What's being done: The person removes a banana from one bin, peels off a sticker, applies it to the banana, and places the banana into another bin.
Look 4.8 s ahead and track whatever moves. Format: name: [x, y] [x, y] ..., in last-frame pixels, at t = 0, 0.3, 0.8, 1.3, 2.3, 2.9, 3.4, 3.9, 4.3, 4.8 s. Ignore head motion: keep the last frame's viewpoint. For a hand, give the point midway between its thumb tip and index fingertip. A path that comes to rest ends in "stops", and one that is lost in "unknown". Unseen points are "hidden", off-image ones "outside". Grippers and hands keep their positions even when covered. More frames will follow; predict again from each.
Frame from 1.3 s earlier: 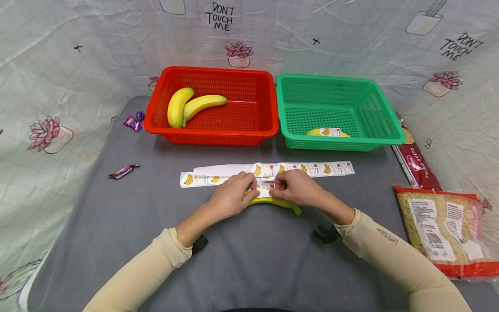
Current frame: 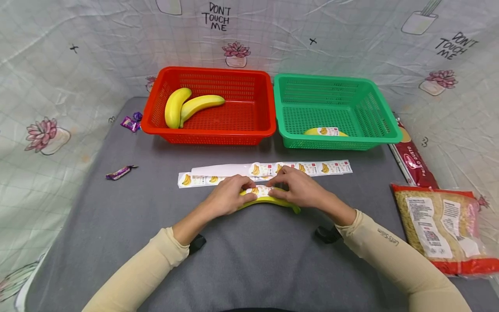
yellow banana: [267, 197] [266, 196] [267, 195] [267, 194] [336, 102] [338, 116] [327, 125] [324, 125] [315, 124] [315, 124]
white banana sticker: [262, 191] [261, 191] [263, 190] [263, 191] [331, 98] [336, 112] [325, 122] [323, 123] [320, 121] [320, 121]
left hand: [255, 194] [255, 193] [256, 192] [256, 192] [324, 97] [331, 108] [319, 116] [324, 106] [282, 65] unknown
right hand: [266, 191] [266, 191] [317, 137] [399, 128] [402, 130] [402, 132] [403, 132] [403, 132] [397, 131] [391, 134]

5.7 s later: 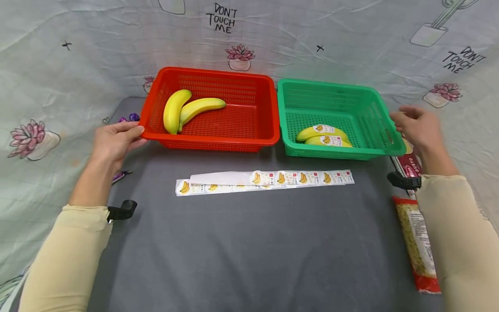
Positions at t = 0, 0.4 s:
right hand: [390, 108] [257, 54]

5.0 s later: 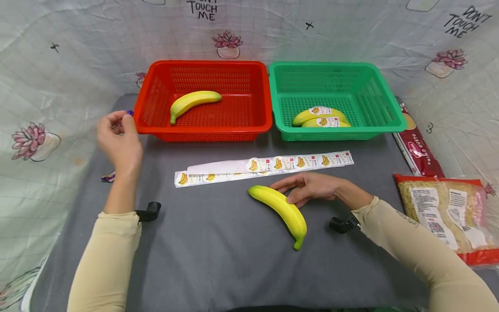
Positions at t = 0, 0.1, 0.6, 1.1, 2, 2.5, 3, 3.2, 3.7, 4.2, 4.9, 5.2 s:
right hand: [278, 195] [279, 195] [280, 196] [282, 195] [267, 154] [260, 159] [260, 159] [260, 160] [264, 159] [266, 157] [274, 166] [279, 172]

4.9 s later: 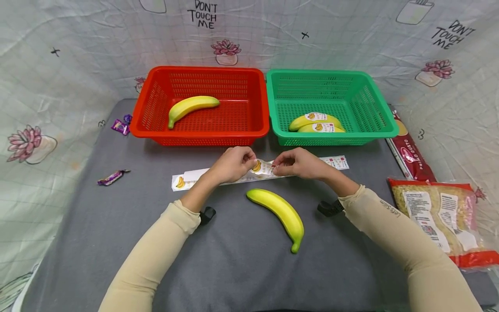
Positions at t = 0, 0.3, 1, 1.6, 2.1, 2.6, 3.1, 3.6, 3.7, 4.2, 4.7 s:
white banana sticker: [264, 168] [266, 169] [281, 194] [282, 202] stops
left hand: [254, 164] [257, 165] [272, 186] [274, 194] [275, 200] [275, 199] [272, 197] stops
right hand: [272, 170] [276, 175] [289, 204] [292, 213] [292, 212] [285, 206] [286, 208] [334, 145] [362, 123] [395, 123] [394, 127]

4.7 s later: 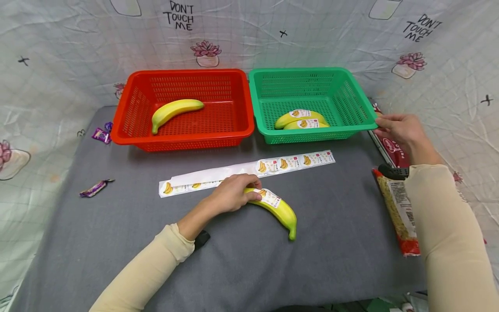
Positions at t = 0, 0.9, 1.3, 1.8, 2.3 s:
yellow banana: [275, 204] [336, 80] [322, 90] [310, 104] hidden
white banana sticker: [270, 198] [328, 75] [317, 86] [307, 101] hidden
left hand: [259, 194] [314, 78] [305, 86] [295, 99] unknown

